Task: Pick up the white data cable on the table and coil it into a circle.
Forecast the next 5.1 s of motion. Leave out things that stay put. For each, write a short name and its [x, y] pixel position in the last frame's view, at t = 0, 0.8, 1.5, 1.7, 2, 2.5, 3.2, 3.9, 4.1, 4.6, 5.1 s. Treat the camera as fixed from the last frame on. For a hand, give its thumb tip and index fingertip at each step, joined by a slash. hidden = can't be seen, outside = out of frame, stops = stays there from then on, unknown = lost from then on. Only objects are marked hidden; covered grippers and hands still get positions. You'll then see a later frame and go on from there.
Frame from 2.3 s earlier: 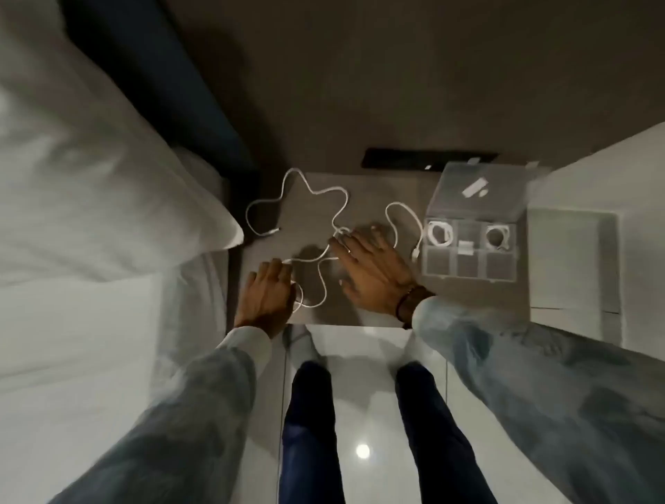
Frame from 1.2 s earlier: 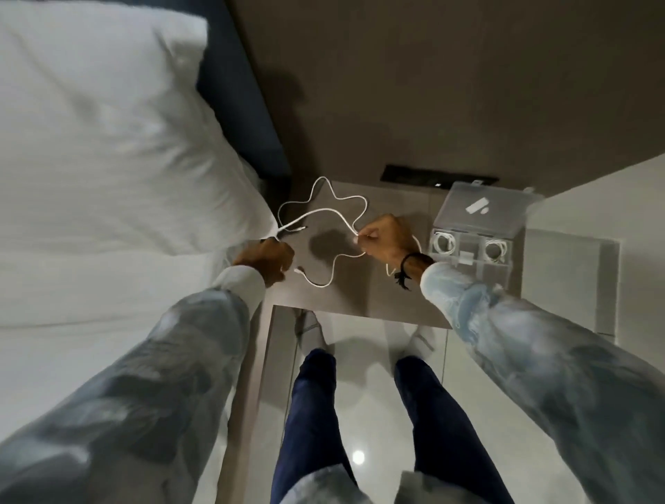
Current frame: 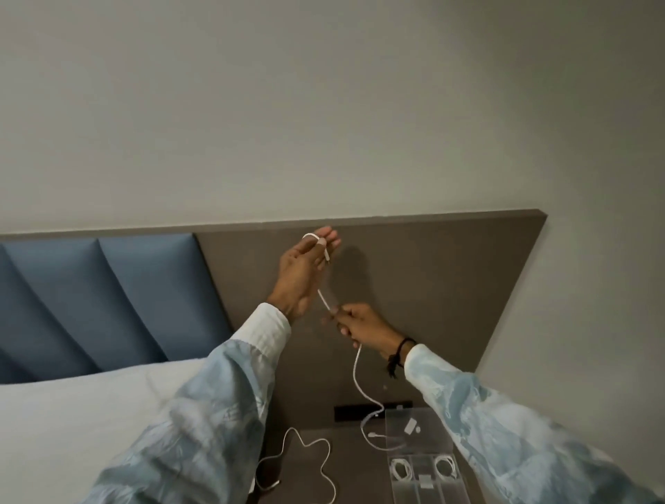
white data cable: [351, 338] [353, 306] [356, 290] [336, 312] [361, 320] [337, 320] [332, 320] [351, 348] [359, 344] stops
left hand: [325, 245]/[332, 237] [306, 251]/[317, 251] [330, 263]/[336, 264] [324, 266]/[332, 272] [351, 325]/[366, 342] [328, 292]/[333, 308] [324, 283]/[339, 298] [335, 302]/[346, 343] [345, 317]/[347, 327] [350, 343]/[347, 337] [354, 342]/[353, 337]
right hand: [334, 306]/[325, 321] [345, 300]/[340, 304] [367, 302]/[363, 316] [353, 329]/[344, 339] [369, 304]/[369, 308] [351, 325]/[346, 332] [343, 346]/[355, 358] [347, 335]/[352, 342] [353, 326]/[360, 334] [372, 336]/[370, 334] [371, 336]/[365, 336]

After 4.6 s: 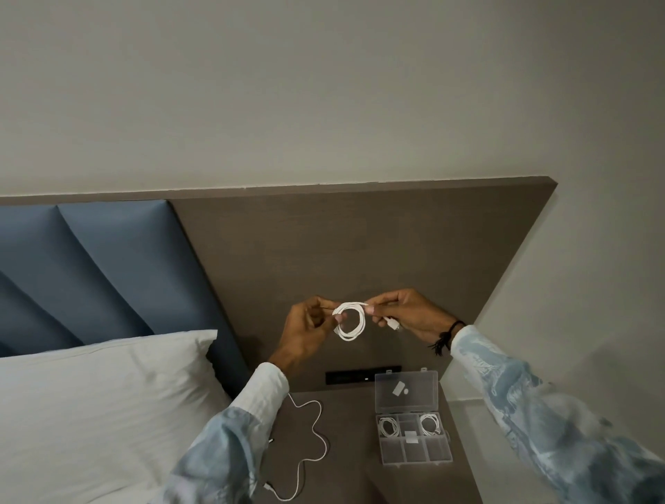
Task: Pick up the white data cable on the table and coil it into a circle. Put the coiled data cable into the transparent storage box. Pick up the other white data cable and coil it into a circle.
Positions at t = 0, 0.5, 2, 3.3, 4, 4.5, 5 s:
white data cable: [351, 320] [356, 320] [347, 301] [394, 453] stops
left hand: [343, 318]/[340, 311] [347, 317]/[346, 311] [335, 298]/[332, 292] [390, 456]/[387, 455] [373, 450]/[372, 450] outside/[282, 485] [286, 444]/[293, 448]
right hand: [366, 311]/[364, 308] [364, 310]/[358, 309] [351, 299]/[353, 296] [403, 453]/[403, 452] [397, 443]/[396, 439] [310, 466]/[310, 470] [311, 409]/[317, 414]

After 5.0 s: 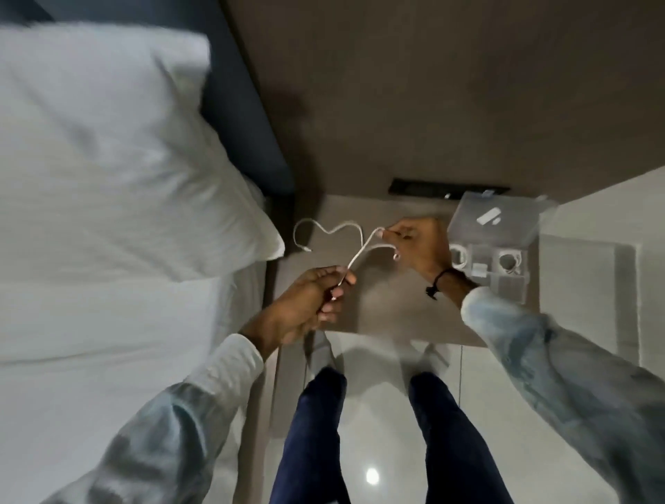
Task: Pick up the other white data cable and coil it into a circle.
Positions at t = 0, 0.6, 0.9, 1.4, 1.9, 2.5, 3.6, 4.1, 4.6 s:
white data cable: [364, 241] [524, 157] outside outside outside outside outside [517, 26] [522, 8]
left hand: [343, 276]/[355, 284] outside/[534, 15] unknown
right hand: [378, 231]/[386, 239] [599, 19]/[559, 53] unknown

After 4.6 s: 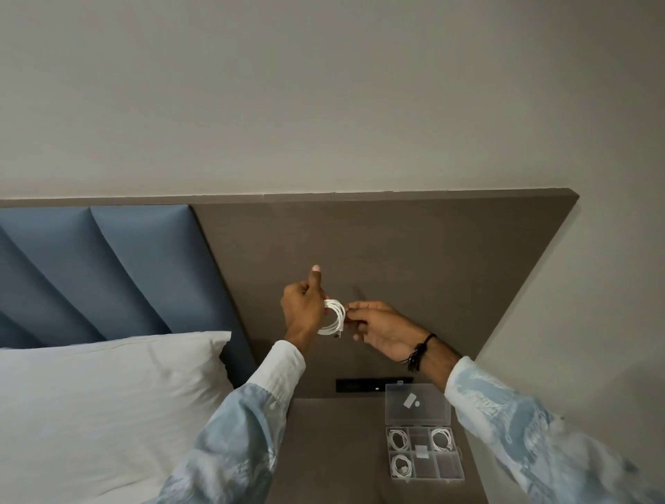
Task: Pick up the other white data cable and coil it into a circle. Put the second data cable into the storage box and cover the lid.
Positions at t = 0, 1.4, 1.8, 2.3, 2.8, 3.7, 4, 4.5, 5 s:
white data cable: [332, 318] [315, 294] [332, 300] [345, 311] [409, 385] [449, 461] stops
left hand: [314, 266]/[327, 298] [290, 252]/[305, 277] [307, 277]/[318, 291] [326, 273]/[333, 302] [399, 393]/[401, 379] [443, 457]/[441, 452] [442, 457]/[438, 454] [423, 446]/[421, 438] [372, 400]/[391, 409]
right hand: [343, 315]/[336, 314] [331, 316]/[336, 312] [348, 308]/[343, 302] [351, 312]/[354, 314] [417, 385]/[421, 387] [454, 459]/[457, 464] [453, 456]/[456, 467] [463, 455]/[460, 458] [458, 396]/[454, 404]

